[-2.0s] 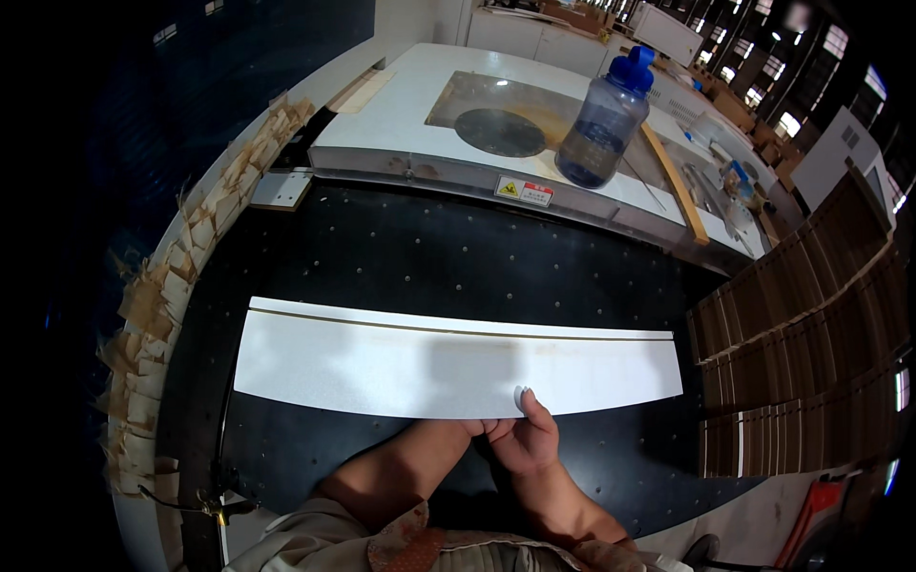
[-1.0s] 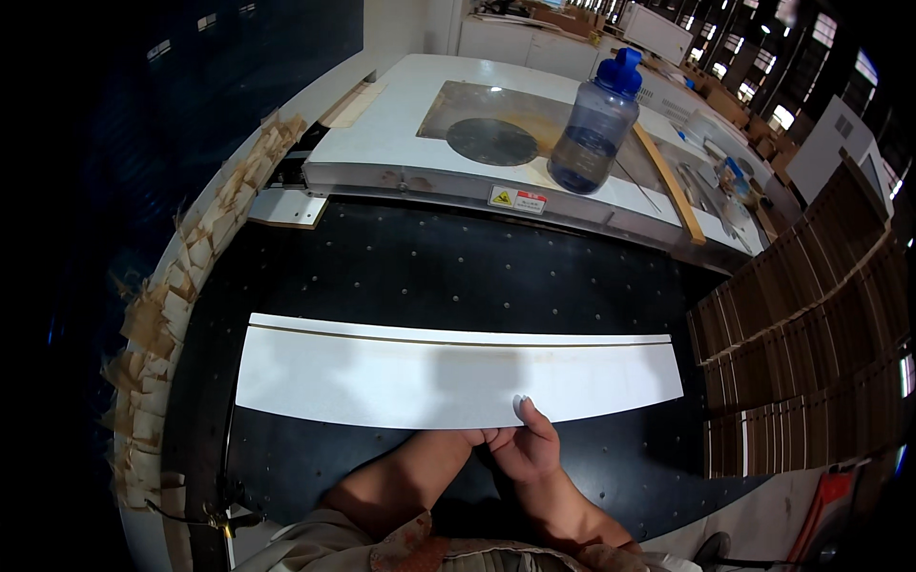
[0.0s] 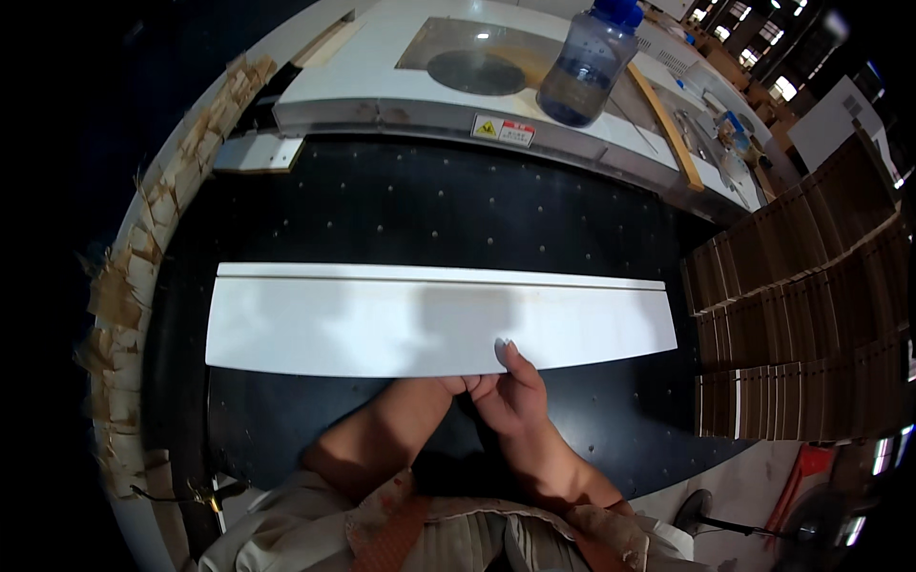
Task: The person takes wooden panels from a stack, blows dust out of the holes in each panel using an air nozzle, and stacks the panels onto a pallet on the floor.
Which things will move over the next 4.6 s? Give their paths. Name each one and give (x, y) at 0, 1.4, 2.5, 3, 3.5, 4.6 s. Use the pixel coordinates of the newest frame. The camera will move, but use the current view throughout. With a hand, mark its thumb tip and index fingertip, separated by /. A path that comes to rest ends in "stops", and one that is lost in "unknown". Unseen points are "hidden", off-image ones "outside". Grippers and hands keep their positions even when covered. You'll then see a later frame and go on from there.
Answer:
white grooved wooden panel: (441, 322) (451, 239) (504, 228) (517, 240) (551, 283) (442, 239)
white curved panel with drilled holes: (259, 153) (259, 153) (259, 153) (529, 169) (473, 240) (471, 362)
left hand: (453, 299)/(489, 299) (237, 201)/(211, 184) (387, 187)/(383, 155) (402, 163)/(398, 127) (331, 301)/(302, 268) (416, 362)/(385, 317)
right hand: (513, 345)/(483, 321) (545, 352)/(554, 336) (542, 345)/(557, 325) (535, 340)/(539, 325) (550, 332)/(546, 324) (474, 233)/(451, 232)

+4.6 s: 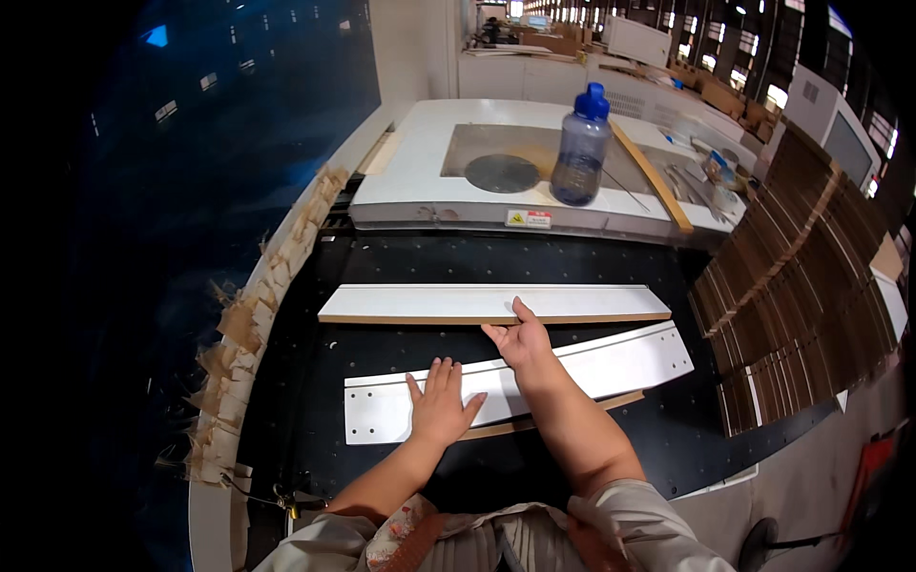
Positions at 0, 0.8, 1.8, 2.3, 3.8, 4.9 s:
white grooved wooden panel: (494, 303) (504, 299) (455, 246) (456, 247) (438, 246) (438, 246)
white curved panel with drilled holes: (522, 386) (546, 379) (546, 379) (546, 379) (561, 378) (551, 360)
thin wooden offcut strip: (544, 419) (544, 419) (544, 419) (544, 419) (544, 419) (647, 548)
left hand: (481, 396)/(455, 366) (507, 339)/(504, 304) (464, 261)/(437, 258) (477, 255)/(445, 252) (530, 431)/(546, 393) (515, 377)/(517, 337)
right hand: (516, 299)/(499, 301) (464, 483)/(440, 469) (469, 478)/(444, 464) (470, 477)/(452, 471) (464, 498)/(442, 485) (649, 550)/(647, 551)

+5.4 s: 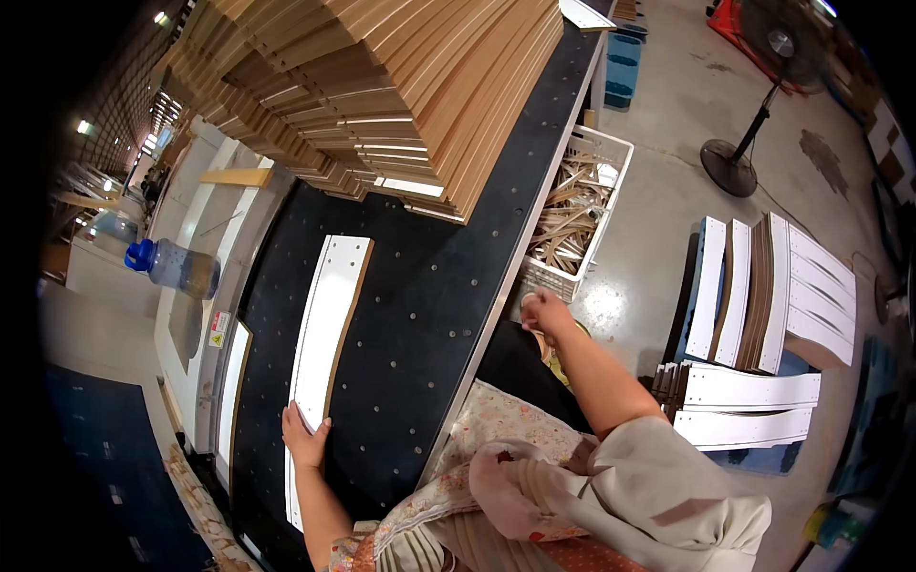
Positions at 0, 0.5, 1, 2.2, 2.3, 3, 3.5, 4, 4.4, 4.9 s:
white curved panel with drilled holes: (315, 365) (334, 367) (321, 433) (298, 419) stops
brass air nozzle with coiled hose: outside outside outside (336, 548) (344, 532) (327, 554) (324, 552) (324, 569) stops
left hand: (327, 419)/(288, 399) (344, 431)/(303, 403) (354, 463)/(314, 449) (365, 542)/(354, 539) (376, 523)/(365, 521) (353, 549)/(354, 554) (352, 545)/(352, 549) (345, 562)/(350, 567) (342, 560)/(347, 565) (340, 566)/(343, 570)
right hand: (530, 299)/(530, 291) (519, 298)/(517, 290) (336, 430)/(298, 415) (313, 406)/(279, 388) stops

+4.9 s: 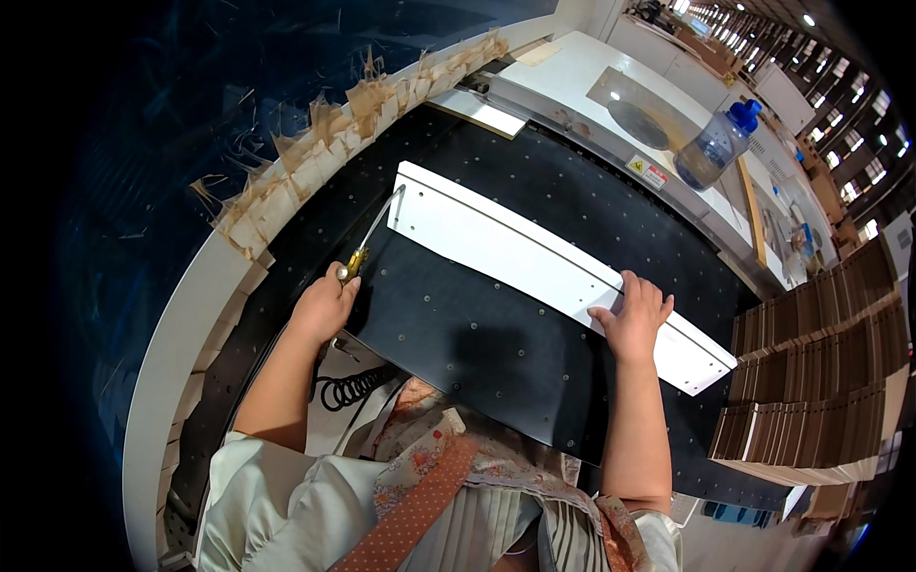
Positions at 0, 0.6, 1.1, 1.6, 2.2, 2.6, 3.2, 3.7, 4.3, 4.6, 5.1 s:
white curved panel with drilled holes: (572, 282) (572, 280) (572, 278) (572, 278) (580, 283) (574, 297) (845, 277) (761, 413) (734, 424) (732, 426) (729, 431)
brass air nozzle with coiled hose: (353, 263) (364, 292) (364, 287) (350, 278) (468, 342) (485, 386) (530, 395) (538, 393) (522, 377) (514, 375) (510, 373)
left hand: (356, 280)/(342, 274) (361, 312)/(344, 301) (361, 306)/(346, 293) (350, 298)/(334, 290) (458, 360)/(442, 348) (468, 396)/(460, 381) (498, 397)/(493, 377) (509, 395)/(500, 377) (495, 383)/(482, 369) (485, 381)/(473, 370) (480, 378)/(464, 365)

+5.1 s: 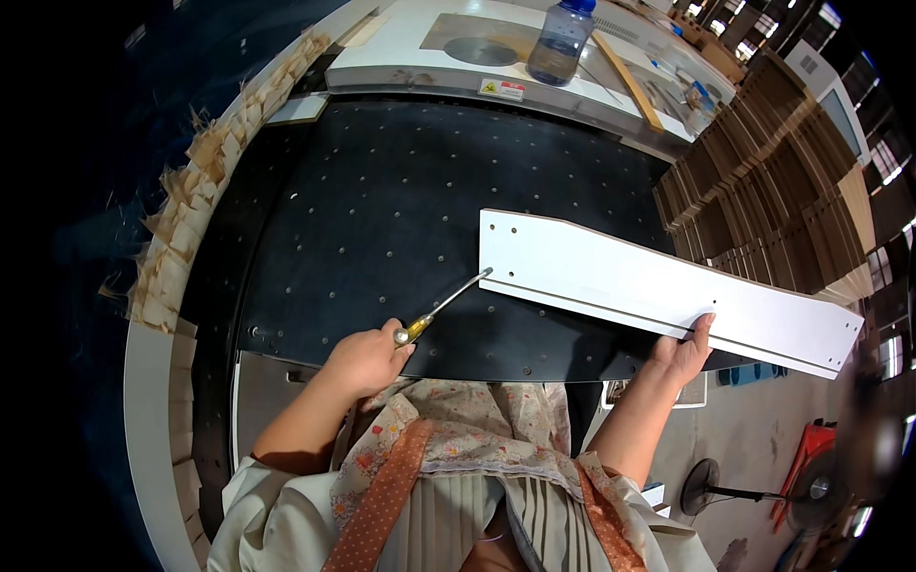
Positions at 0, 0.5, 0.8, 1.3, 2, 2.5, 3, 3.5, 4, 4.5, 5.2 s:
white curved panel with drilled holes: (688, 297) (693, 305) (694, 306) (692, 308) (713, 327) (758, 319) (805, 254) (753, 221) (772, 281) (700, 514) outside
brass air nozzle with coiled hose: (417, 327) (429, 300) (418, 297) (417, 298) (312, 288) (231, 325) (233, 351) (233, 351) (233, 351) hidden hidden
left hand: (409, 347)/(390, 342) (418, 321)/(398, 316) (410, 320)/(391, 316) (408, 319)/(390, 317) (316, 303)/(313, 307) (245, 328)/(234, 314) (342, 430)/(332, 422) (385, 376)/(380, 375) (388, 340)/(388, 345) (517, 370)/(515, 372) (489, 320)/(493, 315)
right hand: (708, 313)/(710, 302) (709, 320)/(714, 310) (711, 322)/(716, 312) (711, 325)/(714, 314) (736, 355)/(731, 339) (778, 340)/(773, 322) (839, 253)/(853, 236) (701, 248)/(721, 235) (716, 322)/(721, 314) (680, 517)/(670, 508) outside

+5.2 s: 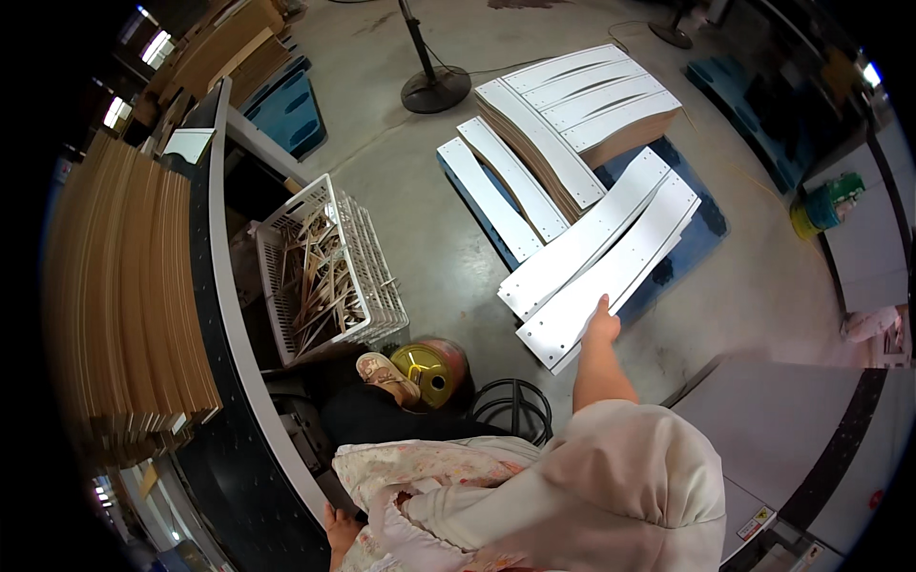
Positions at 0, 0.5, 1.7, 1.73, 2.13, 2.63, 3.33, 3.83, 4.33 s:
white curved panel with drilled holes: (618, 272) (619, 277) (538, 434) (538, 434) hidden hidden hidden hidden hidden
left hand: (354, 519)/(349, 516) (345, 530)/(338, 527) (278, 560)/(267, 525) (280, 563)/(268, 527) (319, 557)/(316, 547) (328, 547)/(324, 538) (328, 544)/(322, 536) (325, 543)/(321, 533) outside
right hand: (604, 296)/(606, 317) (591, 316)/(606, 323) (299, 571)/(274, 562) (305, 565)/(281, 559) (169, 504)/(143, 499) unknown

